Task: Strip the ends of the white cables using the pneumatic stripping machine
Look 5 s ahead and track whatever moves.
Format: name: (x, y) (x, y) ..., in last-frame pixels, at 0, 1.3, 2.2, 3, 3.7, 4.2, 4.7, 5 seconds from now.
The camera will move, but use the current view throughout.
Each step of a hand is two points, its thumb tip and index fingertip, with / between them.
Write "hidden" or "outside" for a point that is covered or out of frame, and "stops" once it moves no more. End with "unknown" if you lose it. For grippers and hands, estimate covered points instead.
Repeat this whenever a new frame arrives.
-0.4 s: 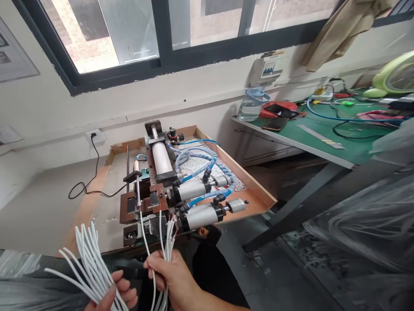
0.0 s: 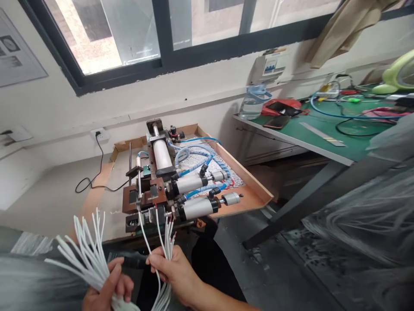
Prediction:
bundle of white cables: (99, 273) outside outside outside (108, 288) (112, 272) (116, 258) (117, 255)
bunch of stripped white cables: (166, 266) outside outside outside hidden hidden hidden hidden
left hand: (120, 264)/(123, 259) outside outside outside/(105, 300) (121, 278)/(124, 272) unknown
right hand: (152, 257)/(148, 266) outside (174, 257)/(174, 269) (175, 257)/(174, 250) (138, 255)/(133, 263) (147, 235)/(142, 245) (139, 251)/(138, 263) (146, 240)/(144, 252)

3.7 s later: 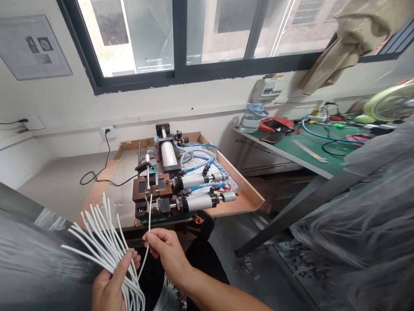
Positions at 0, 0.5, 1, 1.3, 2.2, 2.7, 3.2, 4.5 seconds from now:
bundle of white cables: (118, 261) (122, 248) (127, 236) (127, 234) (126, 242) (126, 247) (128, 249) (126, 250)
right hand: (148, 233)/(142, 240) (154, 219)/(150, 227) (148, 230)/(146, 241) (154, 223)/(151, 234) (153, 224)/(151, 229) (154, 227)/(150, 232) (152, 227)/(148, 234) (143, 235)/(143, 242)

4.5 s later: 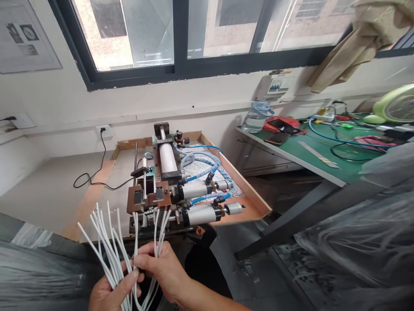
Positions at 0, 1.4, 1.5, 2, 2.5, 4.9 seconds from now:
bundle of white cables: (118, 273) (117, 270) (117, 269) (121, 270) (120, 268) (110, 273)
left hand: (137, 270)/(135, 264) (131, 263)/(129, 261) (132, 263)/(128, 261) (137, 262)/(137, 259) (134, 262)/(131, 258) (128, 267)/(131, 257)
right hand: (136, 258)/(137, 264) (147, 239)/(148, 249) (147, 238)/(148, 247) (138, 251)/(138, 259) (151, 240)/(150, 248) (151, 244)/(145, 253)

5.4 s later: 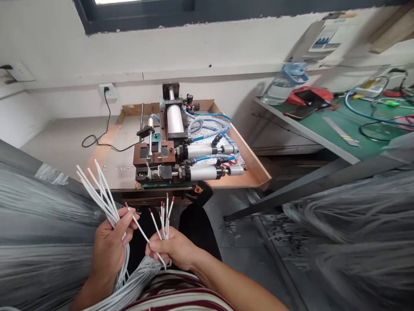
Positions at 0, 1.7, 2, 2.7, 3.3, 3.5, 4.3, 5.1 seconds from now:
bundle of white cables: (115, 219) hidden (117, 203) (128, 230) (135, 252) (132, 254) (111, 233) (117, 213)
bunch of stripped white cables: (162, 244) (165, 199) (165, 198) (167, 239) (167, 257) (170, 254) (156, 257) hidden
right hand: (151, 242)/(147, 252) (156, 188)/(152, 191) (155, 186)/(152, 190) (157, 222)/(158, 229) (158, 248)/(159, 259) (172, 228)/(176, 239) (156, 227)/(152, 237) (153, 192)/(146, 197)

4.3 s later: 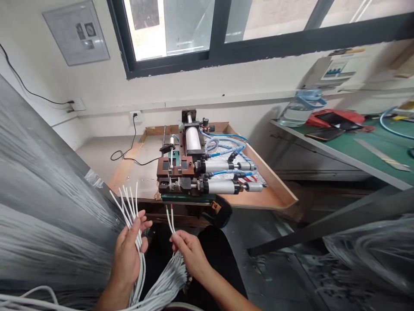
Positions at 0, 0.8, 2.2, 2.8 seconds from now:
bundle of white cables: (136, 232) (141, 215) (148, 204) (152, 208)
bunch of stripped white cables: (173, 268) hidden (183, 209) (182, 208)
left hand: (140, 221)/(143, 213) (153, 212)/(151, 212) (154, 199)/(155, 199) (160, 203)/(161, 205)
right hand: (174, 236)/(169, 247) (174, 198)/(167, 203) (175, 195)/(170, 202) (171, 194)/(167, 201)

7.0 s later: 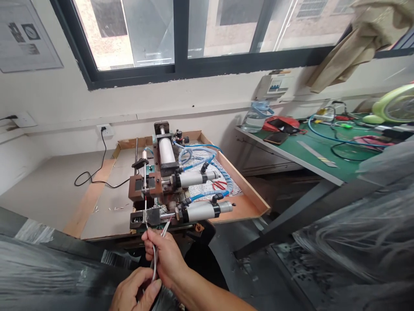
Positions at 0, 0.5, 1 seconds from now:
bunch of stripped white cables: (157, 255) (155, 257) (156, 273)
right hand: (150, 228)/(145, 238) (152, 229)/(146, 241) (149, 247)/(142, 264)

